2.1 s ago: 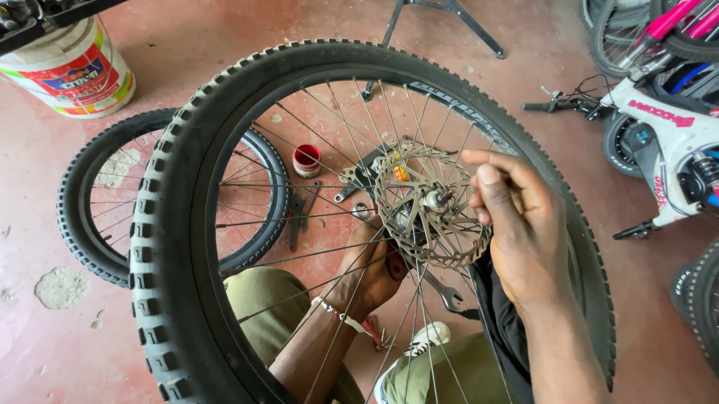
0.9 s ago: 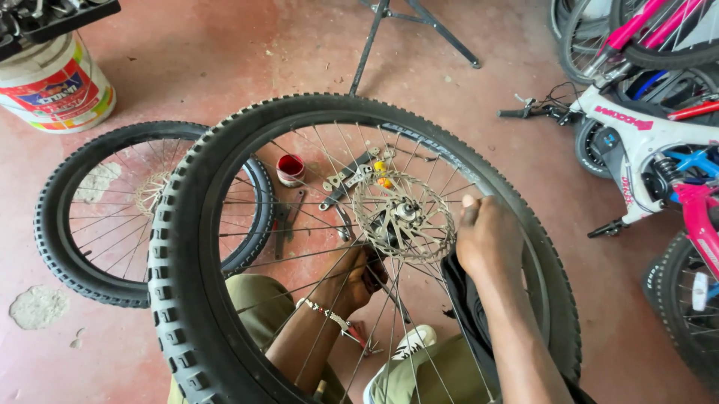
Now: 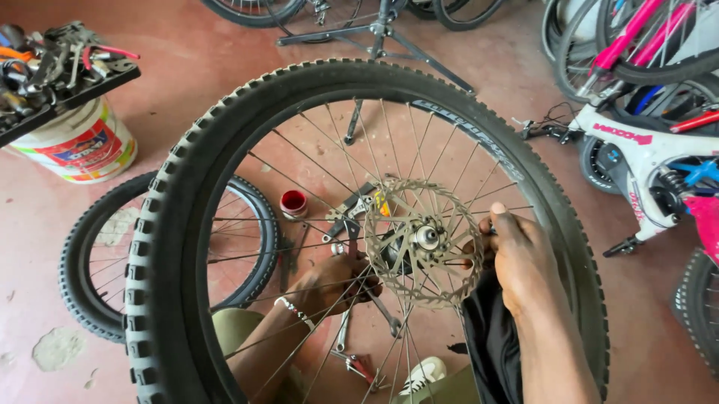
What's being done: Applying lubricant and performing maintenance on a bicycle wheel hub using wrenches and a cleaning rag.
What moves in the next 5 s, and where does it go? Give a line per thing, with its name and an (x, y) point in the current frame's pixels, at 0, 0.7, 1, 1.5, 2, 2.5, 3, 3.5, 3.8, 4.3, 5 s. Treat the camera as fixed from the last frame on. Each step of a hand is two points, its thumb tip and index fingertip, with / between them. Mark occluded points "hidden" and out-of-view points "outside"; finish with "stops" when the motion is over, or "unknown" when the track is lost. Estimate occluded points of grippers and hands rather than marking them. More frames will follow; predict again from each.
bicycle wheel with knobby tire and disc rotor: (393, 249) (411, 255) (407, 264) (386, 281) stops
black cleaning rag: (490, 331) (495, 337) (486, 332) (473, 319) stops
red-handled cone wrench: (365, 286) (223, 163) (137, 88) (359, 151) (365, 150) (354, 169) (369, 163) (367, 161) stops
silver combination wrench: (382, 311) (231, 208) (147, 150) (375, 218) (371, 225) (386, 224) (379, 230) (376, 230) stops
quick-release skewer with spring: hidden hidden hidden (435, 176) (439, 188) (399, 174) (445, 190) (438, 193) (434, 191) stops
small black skewer nut: (490, 228) hidden hidden hidden (502, 194) (509, 191) (510, 189) (495, 195) (503, 215) (496, 203) (490, 196)
left hand: (368, 264)/(365, 263) (226, 217)/(236, 219) (98, 99)/(69, 93) (389, 172)/(396, 176) (400, 184)/(395, 185) (389, 170)/(391, 169) (405, 188)/(403, 185) (403, 188)/(401, 184) (402, 186)/(399, 184) (397, 185)/(394, 184) (401, 189)/(399, 190)
right hand: (494, 207)/(471, 231) (498, 217)/(480, 238) (480, 230)/(465, 249) (484, 232)/(474, 237) (507, 201)/(508, 184) (513, 199)/(516, 181) (505, 196)/(513, 178) (487, 204)/(496, 186) (476, 204)/(495, 172) (510, 190)/(487, 194) (506, 193)/(489, 184)

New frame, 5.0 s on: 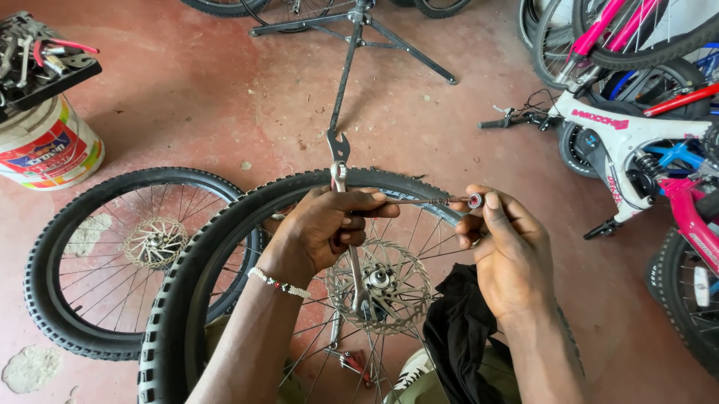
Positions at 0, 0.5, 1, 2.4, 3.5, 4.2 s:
red-handled cone wrench: (338, 168) (335, 165) (334, 163) (333, 152) (285, 161) (303, 186)
silver combination wrench: (351, 241) (350, 240) (351, 240) (354, 236) (324, 228) (336, 227)
quick-release skewer with spring: (413, 201) (413, 202) (414, 202) (412, 203) (360, 182) (350, 202)
small black skewer nut: (475, 201) (477, 201) (476, 202) (468, 212) (390, 174) hidden
left hand: (381, 198)/(379, 198) (380, 197)/(374, 197) (384, 196)/(376, 195) (381, 196)/(374, 192) (329, 178)/(322, 183) (318, 178)/(329, 188)
right hand: (491, 198)/(473, 187) (492, 199)/(474, 189) (488, 200)/(475, 191) (479, 196)/(469, 220) (451, 249)/(455, 258) (456, 263)/(454, 261)

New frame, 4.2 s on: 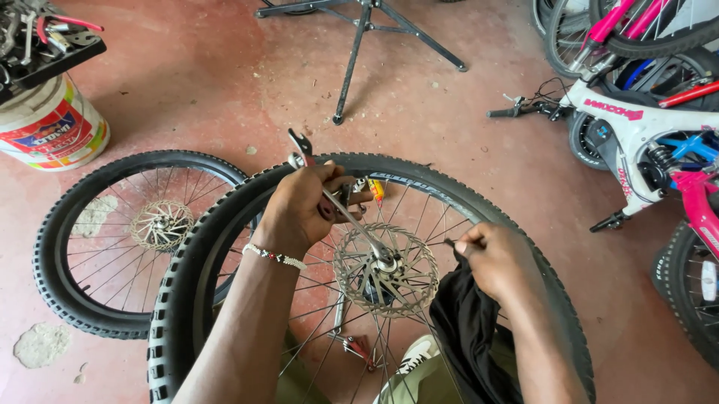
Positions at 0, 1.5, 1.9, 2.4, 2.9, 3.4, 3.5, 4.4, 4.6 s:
black cleaning rag: (467, 323) (481, 244) (497, 269) (486, 310) (486, 310) (486, 310) (486, 310) (483, 259) (565, 261)
red-handled cone wrench: (310, 168) (349, 138) (283, 148) (270, 167) (265, 158) (350, 158) (373, 164) (492, 217) (594, 227)
silver combination wrench: (343, 211) (359, 217) (312, 218) (298, 218) (298, 214) (387, 186) (418, 165) (500, 227) (605, 230)
quick-release skewer with spring: (357, 185) (388, 172) (333, 185) (311, 188) (308, 184) (413, 174) (412, 170) hidden hidden
left hand: (325, 161)/(336, 171) (362, 140)/(370, 155) (313, 162)/(315, 171) (291, 165)/(293, 174) (295, 159)/(296, 169) (354, 135)/(382, 158) (381, 144)/(404, 158) (230, 212)/(213, 223) (233, 208)/(214, 235)
right hand: (464, 249)/(462, 247) (482, 165)/(503, 165) (471, 248)/(491, 221) (411, 250)/(408, 240) (381, 266)/(381, 259) (395, 207)/(393, 226) (426, 192)/(411, 218) (490, 248)/(510, 243) (585, 261)/(597, 244)

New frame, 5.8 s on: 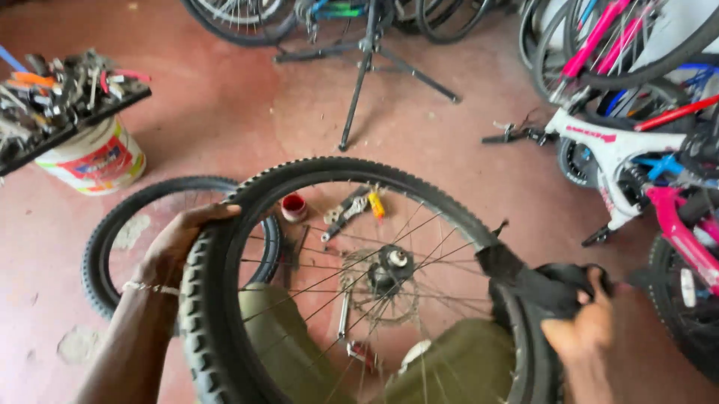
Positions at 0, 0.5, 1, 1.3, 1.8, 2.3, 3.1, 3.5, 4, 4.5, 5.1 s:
bicycle wheel with knobby tire and disc rotor: (376, 278) (381, 288) (367, 280) (367, 280) (367, 280) (367, 280) (364, 298) (363, 311) (361, 315) (364, 311) (366, 305)
black cleaning rag: (545, 286) (465, 225) (421, 225) (395, 225) (407, 206) (365, 248) stops
red-handled cone wrench: (629, 283) (453, 179) (392, 189) (411, 180) (464, 181) (373, 179) (330, 248) (341, 263) (342, 267) (351, 269) (349, 265)
silver combination wrench: hidden (460, 167) (392, 173) (416, 173) (460, 171) (389, 183) (396, 231) (395, 232) (395, 233) (396, 229) (398, 237)
left hand: (226, 213)/(240, 210) (247, 228)/(249, 230) (393, 175)/(393, 185) (399, 183)/(400, 193) (359, 183)/(349, 170) (384, 181)/(385, 181) (335, 247)/(338, 237) (340, 273)/(339, 261) (341, 273)/(342, 263) (354, 267)/(345, 260) (349, 282)/(349, 263)
right hand: (595, 268)/(586, 275) (421, 179)/(425, 193) (371, 199)/(373, 209) (391, 203)/(403, 214) (447, 187)/(458, 185) (391, 198)/(397, 206) (379, 267)/(383, 255) (377, 267)/(384, 256) (377, 270)/(383, 258) (379, 269)/(386, 257) (397, 266)/(403, 255)

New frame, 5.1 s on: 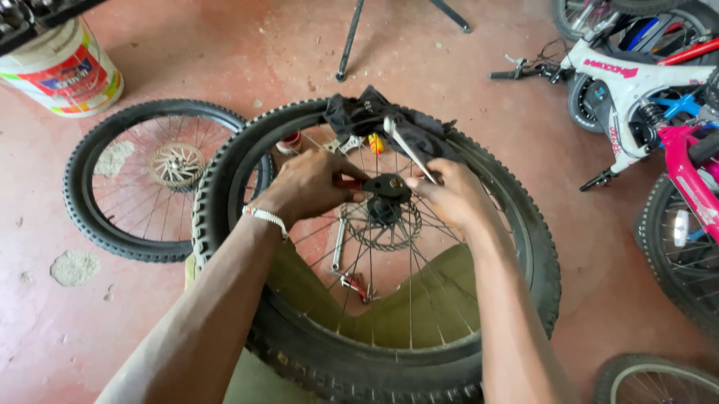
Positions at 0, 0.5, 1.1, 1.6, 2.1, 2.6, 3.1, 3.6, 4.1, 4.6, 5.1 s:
bicycle wheel with knobby tire and disc rotor: (380, 222) (373, 229) (371, 228) (371, 232) (368, 234) (373, 231) (373, 231) (374, 229) (380, 234) (371, 229) (371, 228)
silver combination wrench: (413, 157) (407, 208) (420, 201) (401, 209) (405, 212) (422, 202) (385, 233) (362, 212) (365, 214) (370, 216) (417, 209)
quick-release skewer with spring: (317, 144) (311, 147) (306, 147) (303, 150) (302, 154) (301, 150) hidden hidden hidden (303, 150) (303, 147)
left hand: (362, 200)/(361, 183) (364, 196)/(364, 182) (355, 192)/(363, 184) (358, 196)/(360, 191) (351, 191)/(381, 175) (360, 198)/(329, 177) (353, 192)/(340, 192) (360, 188)/(342, 189) (353, 188)/(343, 188) (342, 169)/(323, 191) (333, 165)/(318, 181)
right hand: (411, 186)/(417, 177) (417, 227)/(409, 222) (436, 217)/(422, 213) (406, 231)/(397, 225) (418, 226)/(408, 224) (444, 219)/(431, 212) (388, 219)/(382, 223) (364, 203)/(357, 209) (380, 199)/(366, 197) (385, 206)/(360, 210) (426, 195)/(405, 201)

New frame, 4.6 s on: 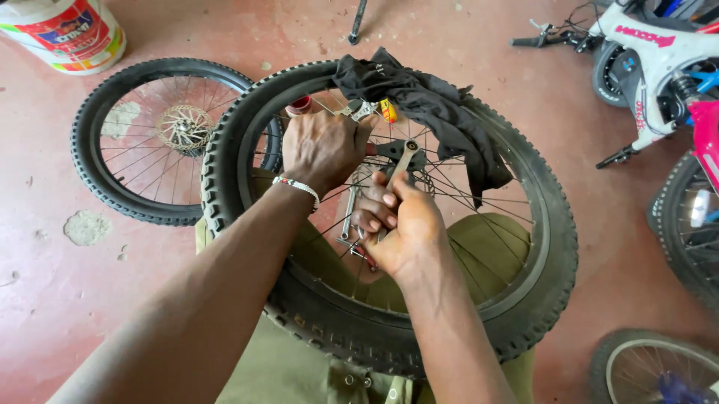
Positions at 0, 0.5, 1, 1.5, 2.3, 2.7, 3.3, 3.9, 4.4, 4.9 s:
silver combination wrench: (393, 182) (450, 175) (427, 189) (392, 188) (366, 172) (376, 168) (378, 177) (463, 161) (407, 120) (437, 106)
left hand: (365, 131)/(343, 154) (354, 126)/(336, 143) (366, 136)/(346, 147) (352, 135)/(348, 153) (361, 150)/(356, 142) (364, 152)/(359, 138) (352, 129)/(338, 133) (353, 121)/(342, 129) (363, 122)/(347, 127) (365, 149)/(354, 138)
right hand: (409, 172)/(383, 175) (461, 159)/(436, 166) (437, 209)/(410, 161) (395, 186)/(389, 184) (357, 164)/(365, 162) (382, 171)/(373, 165) (372, 167)/(375, 164) (445, 150)/(442, 159) (410, 151)/(413, 148) (412, 143)/(419, 136)

